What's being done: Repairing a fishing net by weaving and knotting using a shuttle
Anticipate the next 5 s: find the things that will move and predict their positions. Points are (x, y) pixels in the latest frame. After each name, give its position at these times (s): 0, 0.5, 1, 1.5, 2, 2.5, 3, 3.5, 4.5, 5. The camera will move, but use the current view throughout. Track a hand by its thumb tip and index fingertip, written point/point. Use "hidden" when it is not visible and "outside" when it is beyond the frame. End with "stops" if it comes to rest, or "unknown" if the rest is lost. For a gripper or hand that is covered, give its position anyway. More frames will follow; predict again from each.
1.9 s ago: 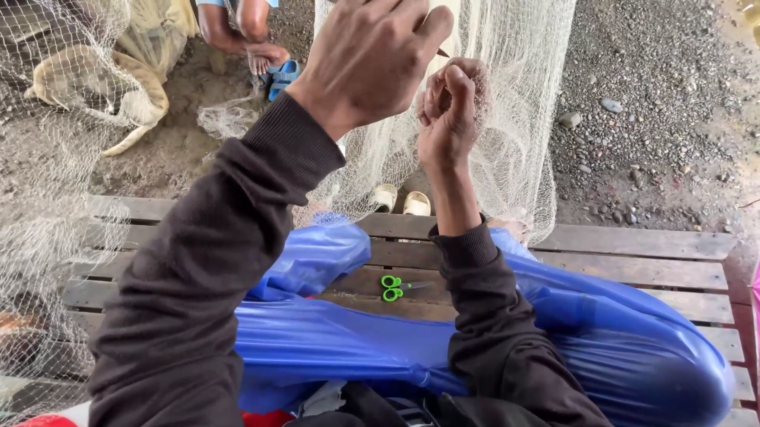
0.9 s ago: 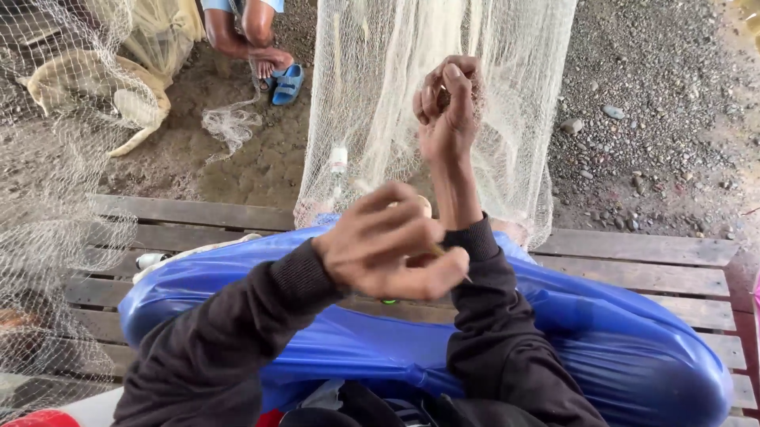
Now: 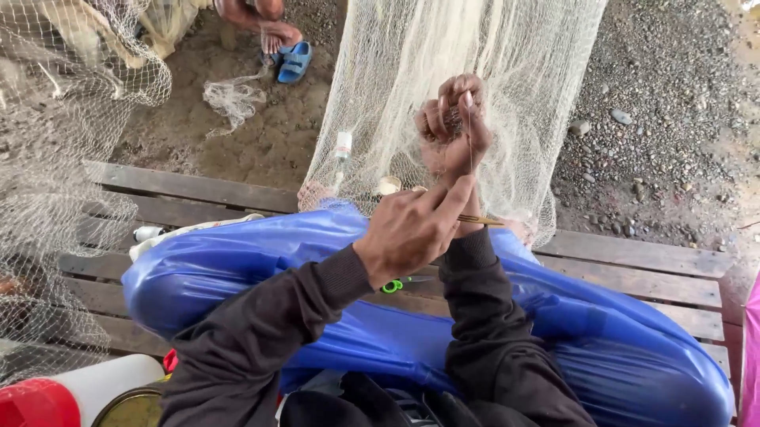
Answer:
wooden netting shuttle: (461, 218) (463, 216) (465, 219) (453, 14) (465, 45) (467, 45) (477, 56) (472, 140) (463, 262) (458, 247)
white fishing net: (449, 107) (442, 108) (444, 104) (458, 101) (466, 107) (466, 103) (460, 105) (456, 106) (449, 107) (451, 100)
left hand: (459, 214)/(465, 175) (463, 210)/(467, 171) (454, 207)/(476, 170) (491, 65)/(473, 8) (469, 19)/(458, 20) (463, 20)/(448, 27) (514, 91)/(509, 82) (449, 202)/(444, 151) (457, 260)/(482, 227) (456, 243)/(470, 214)
right hand: (461, 100)/(458, 93) (460, 96)/(458, 95) (457, 94)/(444, 95) (473, 79)/(461, 106) (477, 76)/(470, 87) (483, 70)/(473, 83) (485, 75)/(474, 72) (488, 65)/(486, 77) (489, 110)/(477, 105) (493, 90)/(469, 83)

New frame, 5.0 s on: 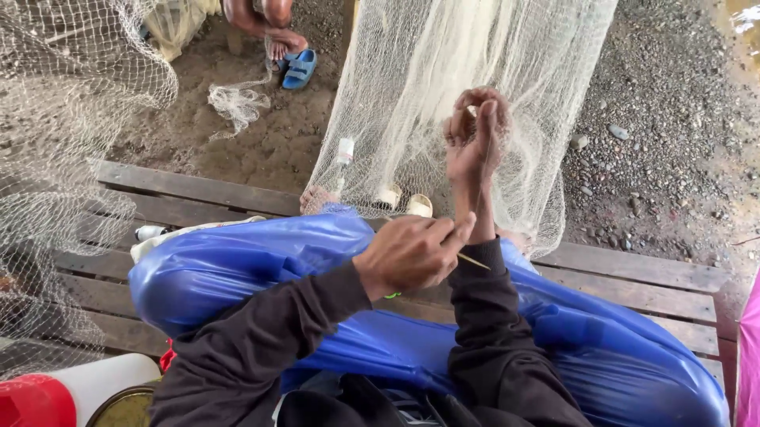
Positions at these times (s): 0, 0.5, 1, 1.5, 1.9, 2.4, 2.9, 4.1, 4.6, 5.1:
wooden netting shuttle: (458, 255) (445, 92) (465, 84) (477, 75) (502, 70) (517, 66) (576, 93) (440, 35) hidden hidden
white fishing net: (455, 111) (470, 112) (474, 113) (475, 109) (471, 113) (463, 110) (459, 113) (464, 109) (460, 103) (457, 107)
left hand: (456, 250)/(471, 222) (433, 93)/(429, 94) (449, 81)/(445, 68) (466, 68)/(460, 70) (505, 75)/(473, 78) (608, 70)/(593, 83) (651, 104)/(674, 94) outside unknown
right hand: (496, 103)/(472, 96) (491, 98)/(479, 100) (488, 96)/(467, 102) (483, 85)/(465, 95) (481, 85)/(467, 58) (487, 69)/(468, 89) (472, 64)/(457, 75) (473, 80)/(466, 82) (479, 76)/(472, 80) (492, 78)/(484, 85)

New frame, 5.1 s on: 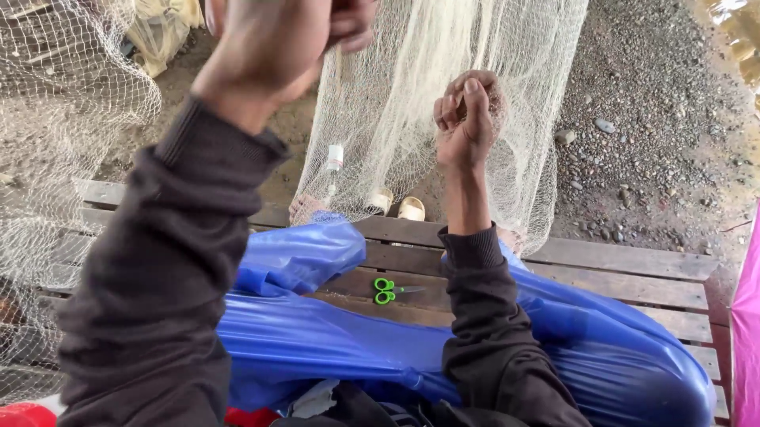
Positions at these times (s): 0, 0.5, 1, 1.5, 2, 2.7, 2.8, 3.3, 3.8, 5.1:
wooden netting shuttle: hidden hidden (394, 269) (424, 266) (410, 244) (427, 248) (428, 253) (441, 277) (350, 130) (554, 120)
left hand: outside/(333, 7) (338, 222)/(373, 201) (394, 277)/(415, 247) (418, 271)/(443, 238) (406, 248)/(428, 208) (435, 261)/(453, 214) (436, 267)/(456, 223) (439, 289)/(463, 241) (408, 141)/(413, 124) (554, 125)/(561, 109)
right hand: (469, 84)/(462, 92) (453, 98)/(451, 105) (451, 117)/(443, 112) (446, 115)/(441, 99) (458, 106)/(446, 70) (487, 79)/(489, 67) (476, 85)/(476, 75) (446, 105)/(443, 100) (481, 102)/(447, 102) (469, 95)/(445, 67)

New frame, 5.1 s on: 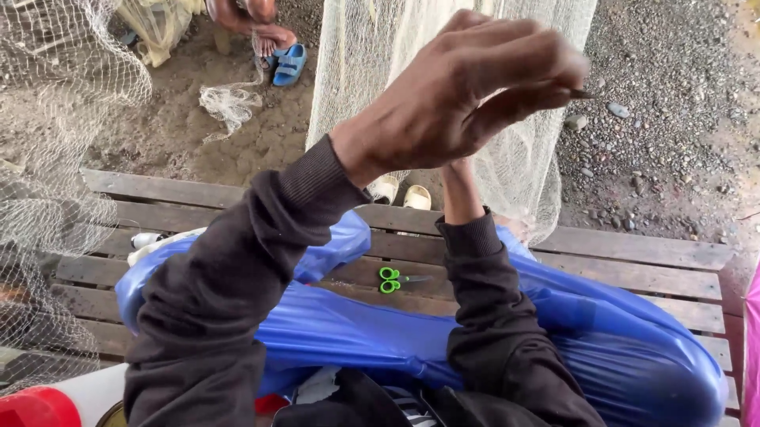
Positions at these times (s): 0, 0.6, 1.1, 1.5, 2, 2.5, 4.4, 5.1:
wooden netting shuttle: (568, 94) (416, 89) (410, 106) (345, 152) (309, 193) (334, 227) (454, 34) (465, 154)
left hand: (567, 99)/(575, 82) (449, 147)/(436, 121) (460, 133)/(454, 105) (335, 153)/(335, 99) (351, 187)/(386, 167) (374, 214)/(409, 190) (445, 19)/outside (494, 219)/(537, 231)
right hand: (476, 74)/(452, 45) (475, 75)/(452, 62) (421, 80)/(425, 68) (428, 88)/(423, 88) (432, 72)/(431, 72) (430, 74)/(425, 78) (448, 94)/(442, 89) (453, 84)/(452, 81)

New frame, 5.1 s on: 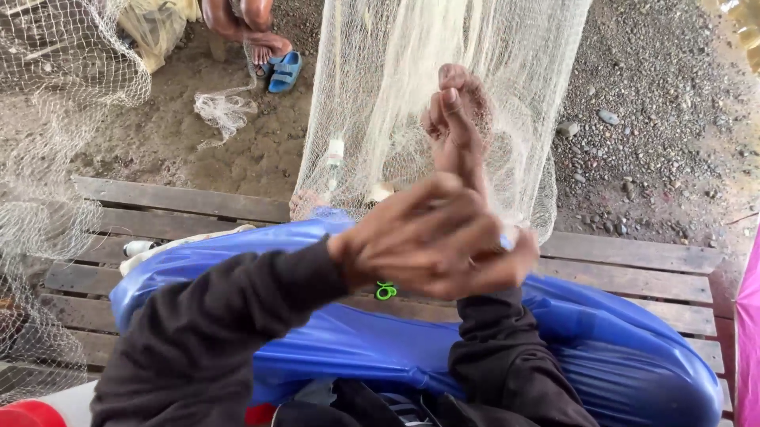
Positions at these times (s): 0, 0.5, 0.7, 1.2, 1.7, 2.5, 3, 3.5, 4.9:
wooden netting shuttle: (459, 162) (468, 243) (498, 247) (471, 245) (465, 252) (378, 26) (400, 31) (320, 25) (398, 29)
left hand: (489, 228)/(532, 240) (460, 233)/(472, 200) (490, 231)/(504, 203) (498, 238)/(510, 209) (479, 243)/(509, 222) outside (458, 61)/(454, 24) (411, 27)/(384, 50) (446, 28)/(443, 25)
right hand: (447, 93)/(445, 90) (459, 94)/(454, 91) (478, 92)/(475, 86) (506, 98)/(506, 93) (501, 101)/(458, 85) (478, 81)/(463, 89) (471, 81)/(460, 86) (474, 73)/(461, 83) (461, 69)/(450, 83)

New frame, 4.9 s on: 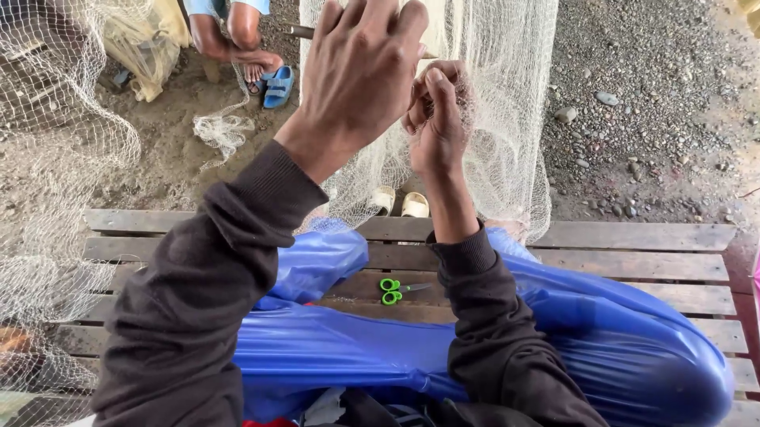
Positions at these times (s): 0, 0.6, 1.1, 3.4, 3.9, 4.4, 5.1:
wooden netting shuttle: (362, 43) (403, 48) (398, 47) (367, 88) (304, 177) (367, 260) (386, 263)
white fishing net: (427, 111) (428, 111) (423, 113) (419, 117) (416, 121) (403, 124) (397, 125)
left hand: (410, 37)/(407, 34) (398, 62)/(425, 23) (418, 56)/(442, 44) (451, 159)/(422, 116) (297, 190)/(326, 146) (412, 264)/(428, 222) (430, 264)/(439, 224)
right hand: (431, 75)/(424, 89) (428, 73)/(412, 103) (428, 77)/(414, 110) (417, 87)/(404, 79) (427, 75)/(422, 83) (428, 99)/(422, 102) (405, 118)/(404, 109)

